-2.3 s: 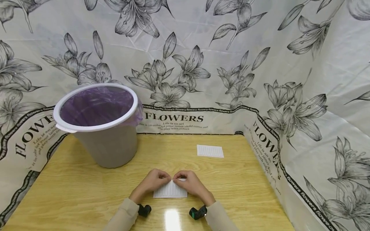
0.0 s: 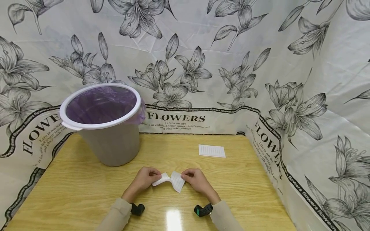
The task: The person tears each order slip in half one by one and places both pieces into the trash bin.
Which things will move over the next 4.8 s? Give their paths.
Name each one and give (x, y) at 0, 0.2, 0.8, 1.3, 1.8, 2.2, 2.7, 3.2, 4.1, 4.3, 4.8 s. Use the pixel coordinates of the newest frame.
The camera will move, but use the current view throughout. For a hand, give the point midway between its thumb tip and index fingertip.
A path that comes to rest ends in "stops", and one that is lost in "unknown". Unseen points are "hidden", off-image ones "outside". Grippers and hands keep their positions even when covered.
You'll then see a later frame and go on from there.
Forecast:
white lined order slip: (170, 180) (170, 179) (164, 177) (163, 177) (161, 178) (160, 179) (158, 178) (156, 178) (151, 168) (149, 165) (146, 156)
left hand: (167, 176) (167, 175) (166, 174) (165, 174) (164, 173) (163, 173) (161, 172) (158, 170) (154, 160) (152, 156) (149, 148)
right hand: (187, 175) (187, 175) (188, 174) (189, 173) (190, 172) (190, 172) (191, 172) (192, 171) (190, 161) (187, 158) (183, 149)

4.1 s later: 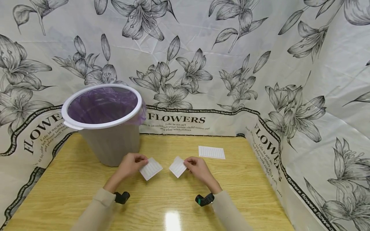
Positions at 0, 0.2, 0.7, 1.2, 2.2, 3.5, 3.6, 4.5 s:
white lined order slip: (151, 169) (149, 165) (146, 157) (142, 149) (121, 123) (92, 102) (91, 103) (87, 104)
left hand: (154, 160) (153, 157) (150, 149) (146, 140) (124, 116) (93, 94) (92, 94) (87, 96)
right hand: (190, 162) (187, 159) (183, 150) (175, 139) (158, 118) (137, 98) (137, 97) (132, 95)

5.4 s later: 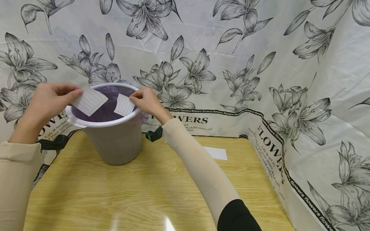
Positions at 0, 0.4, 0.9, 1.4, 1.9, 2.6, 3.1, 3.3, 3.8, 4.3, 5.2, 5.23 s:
white lined order slip: (217, 153) (217, 153) (217, 153) (217, 153) (217, 153) (217, 153) (217, 153) (217, 153) (217, 153) (210, 147) (202, 155) (202, 155)
left hand: (90, 90) (91, 90) (94, 90) (98, 94) (98, 94) (114, 93) (147, 102) (158, 111) (173, 137) (179, 158) (181, 167) (180, 167)
right hand: (136, 98) (138, 98) (147, 97) (157, 99) (163, 102) (189, 118) (208, 136) (211, 139) (220, 146) (221, 150) (211, 156) (210, 157)

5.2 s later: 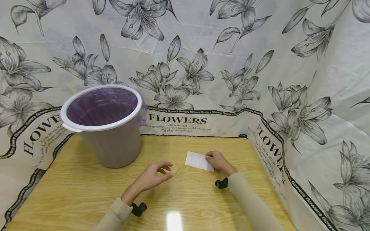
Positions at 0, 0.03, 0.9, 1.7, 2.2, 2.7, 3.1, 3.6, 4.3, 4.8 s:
white lined order slip: (199, 161) (199, 162) (183, 175) (175, 184) (173, 187) (172, 189) (172, 188) (171, 188) (171, 184) (168, 178)
left hand: (180, 169) (179, 169) (177, 166) (180, 174) (179, 177) (179, 177) (179, 178) (179, 178) (177, 173) (175, 166)
right hand: (211, 157) (210, 157) (193, 168) (183, 175) (182, 177) (181, 178) (181, 178) (181, 178) (180, 173) (178, 167)

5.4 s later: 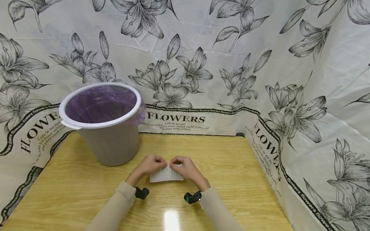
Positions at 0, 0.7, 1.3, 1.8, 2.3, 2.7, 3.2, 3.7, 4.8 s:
white lined order slip: (167, 174) (166, 171) (165, 170) (165, 168) (166, 167) (166, 167) (160, 165) (157, 165) (150, 165)
left hand: (172, 164) (167, 162) (167, 162) (167, 159) (166, 159) (164, 160) (162, 160) (160, 160) (153, 157)
right hand: (175, 164) (180, 162) (180, 163) (181, 161) (182, 160) (183, 160) (184, 160) (186, 159) (188, 157)

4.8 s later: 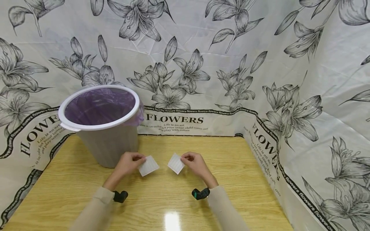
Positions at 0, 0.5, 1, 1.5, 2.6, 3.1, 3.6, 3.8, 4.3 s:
white lined order slip: (149, 166) (144, 158) (142, 153) (133, 148) (107, 108) (96, 97) (88, 93) (88, 95) (91, 98)
left hand: (152, 158) (150, 150) (149, 145) (142, 141) (114, 100) (101, 86) (92, 82) (92, 85) (94, 88)
right hand: (187, 158) (185, 151) (181, 146) (174, 142) (152, 107) (144, 99) (140, 96) stops

